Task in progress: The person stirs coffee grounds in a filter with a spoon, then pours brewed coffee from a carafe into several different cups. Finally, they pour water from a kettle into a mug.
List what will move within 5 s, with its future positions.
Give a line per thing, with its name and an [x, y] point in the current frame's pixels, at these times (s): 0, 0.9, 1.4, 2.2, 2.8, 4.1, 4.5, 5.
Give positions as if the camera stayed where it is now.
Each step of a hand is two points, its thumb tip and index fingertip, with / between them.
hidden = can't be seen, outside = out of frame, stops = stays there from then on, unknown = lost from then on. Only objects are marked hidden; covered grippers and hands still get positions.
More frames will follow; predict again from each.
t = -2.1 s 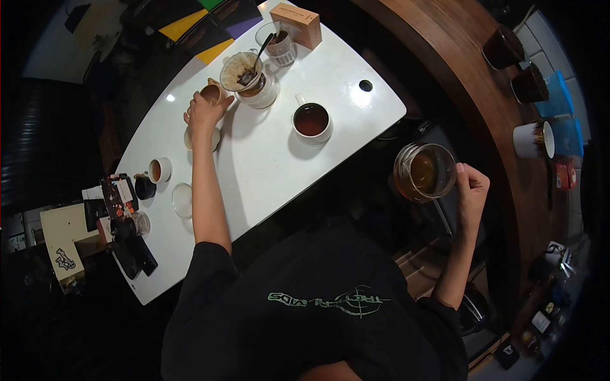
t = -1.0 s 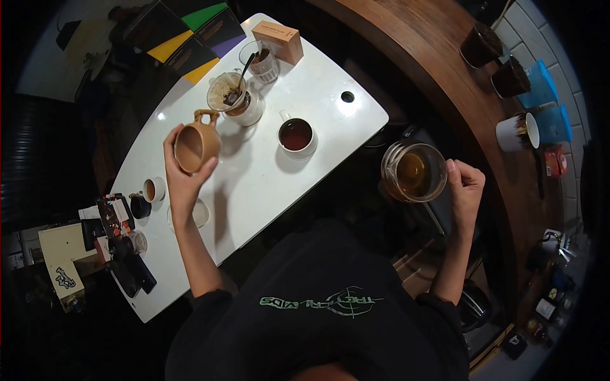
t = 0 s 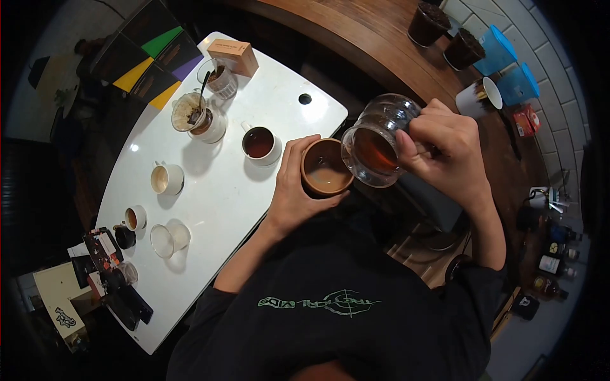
brown ceramic mug: [327, 168] [352, 187] [347, 196] [334, 197] [277, 182] [160, 156] [137, 145] [133, 138]
glass coffee carafe: [379, 141] [379, 132] [381, 139] [387, 143] [330, 100] [290, 119] stops
left hand: [343, 192]/[320, 137] [369, 211]/[349, 147] [367, 217]/[347, 149] [360, 215]/[342, 143] [311, 210]/[278, 152] [190, 176]/[156, 143] [160, 157]/[134, 134] [152, 146]/[129, 131]
right hand: [399, 136]/[419, 147] [396, 173]/[407, 167] [386, 191]/[415, 193] [399, 203]/[427, 206] [359, 88]/[357, 108] [317, 107]/[324, 107] [241, 150]/[243, 142] [230, 146]/[231, 136]

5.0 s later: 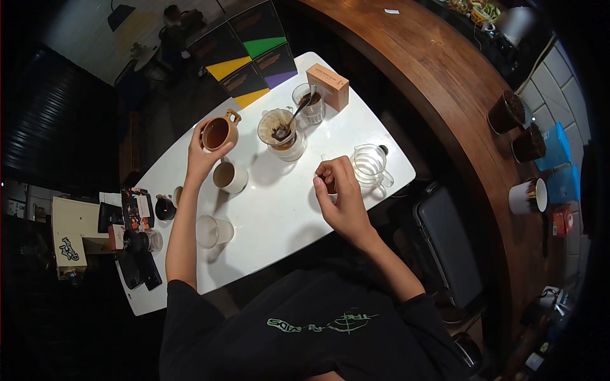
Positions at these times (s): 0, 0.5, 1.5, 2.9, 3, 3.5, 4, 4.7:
brown ceramic mug: [220, 133] [228, 131] [245, 138] stops
glass dripper with paper filter and spoon: [277, 129] [277, 129] [277, 129] [277, 129] [277, 128] [325, 135] [373, 150] [372, 150]
left hand: [234, 146]/[214, 121] [239, 140]/[221, 122] [255, 149]/[241, 129] [281, 148]/[264, 118] [281, 148]/[262, 118] [332, 164]/[305, 121] [372, 176]/[357, 133] [371, 182]/[346, 132]
right hand: [317, 181]/[321, 173] [318, 179]/[322, 170] [310, 152]/[313, 142] [294, 131]/[297, 125] [294, 131]/[296, 125] [347, 143]/[346, 136] [391, 160]/[390, 154] [399, 161]/[396, 155]

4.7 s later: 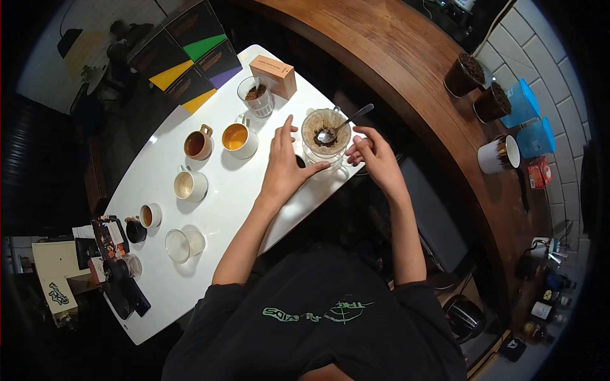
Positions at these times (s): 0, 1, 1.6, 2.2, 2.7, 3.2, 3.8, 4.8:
white mug of dark coffee: [300, 163] [280, 180] [263, 190] [263, 190] [263, 190] [263, 190] [263, 190] [235, 197]
left hand: [328, 165]/[295, 119] [296, 192]/[269, 169] [257, 200]/[221, 183] [204, 147]/[176, 132] [213, 153]/[185, 132] [253, 216]/[231, 200] [218, 283]/[208, 279] [154, 247]/[145, 244]
right hand: [354, 139]/[350, 134] [350, 161]/[344, 163] [335, 170]/[334, 182] [335, 172]/[335, 185] [342, 174]/[337, 179] [297, 229]/[297, 221] [275, 221]/[278, 188] [220, 213]/[230, 182]

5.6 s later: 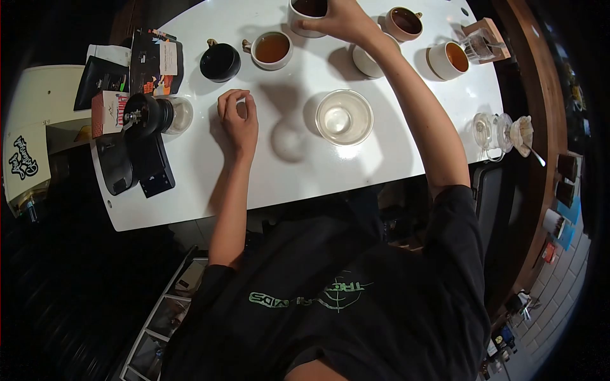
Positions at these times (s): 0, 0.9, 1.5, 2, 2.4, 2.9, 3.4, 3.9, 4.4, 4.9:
white mug of dark coffee: [309, 13] [309, 28] stops
empty cream mug: [370, 59] [370, 59] [372, 53] [385, 87] [393, 91] stops
left hand: [248, 98]/[247, 93] [252, 94]/[250, 93] [255, 97]/[252, 93] [266, 139]/[258, 129] [336, 212]/[335, 202] [461, 265]/[462, 242] [462, 229]/[458, 208] [470, 301]/[478, 268] [473, 282]/[478, 258] [469, 273]/[467, 274]
right hand: [301, 22]/outside [301, 44]/[317, 9] [369, 67]/[376, 33] [388, 100]/[392, 65] [436, 199]/[452, 166] [452, 242]/[464, 217] [483, 286]/[481, 255] [474, 254]/[463, 235] [486, 283]/[486, 261] [480, 250]/[479, 233]

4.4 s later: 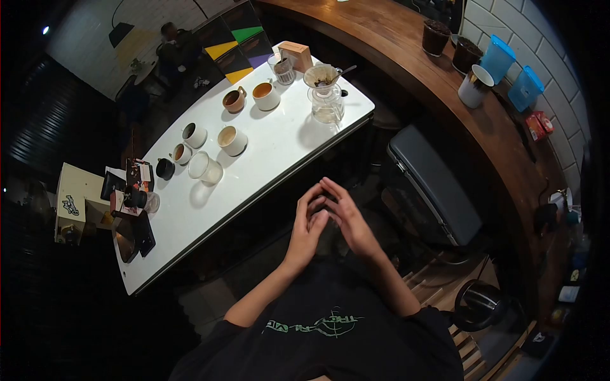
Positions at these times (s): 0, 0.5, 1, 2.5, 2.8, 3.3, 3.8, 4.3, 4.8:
left hand: [324, 210]/[319, 186] [326, 209]/[343, 216] [309, 155]/[317, 167] [373, 105]/[393, 112] [395, 112]/[405, 115] [424, 116]/[425, 121] [474, 103]/[456, 69] [482, 105]/[476, 75] [478, 108]/[480, 77]
right hand: [344, 199]/[327, 182] [369, 191]/[362, 180] [386, 149]/[382, 138] [394, 121]/[391, 100] [388, 128]/[385, 106] [492, 147]/[486, 145] [567, 238]/[561, 245] [552, 228]/[541, 227] [550, 217]/[543, 217]

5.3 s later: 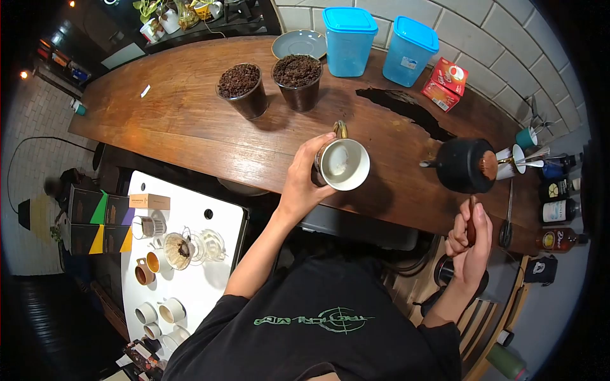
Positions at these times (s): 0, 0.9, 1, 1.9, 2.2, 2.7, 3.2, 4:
black gooseneck kettle: [466, 165] [441, 140] [442, 140] [447, 135] [448, 133] [444, 129] [446, 135] [429, 118]
right hand: [485, 201]/[469, 216] [448, 181]/[436, 193] [448, 182]/[435, 189] unknown

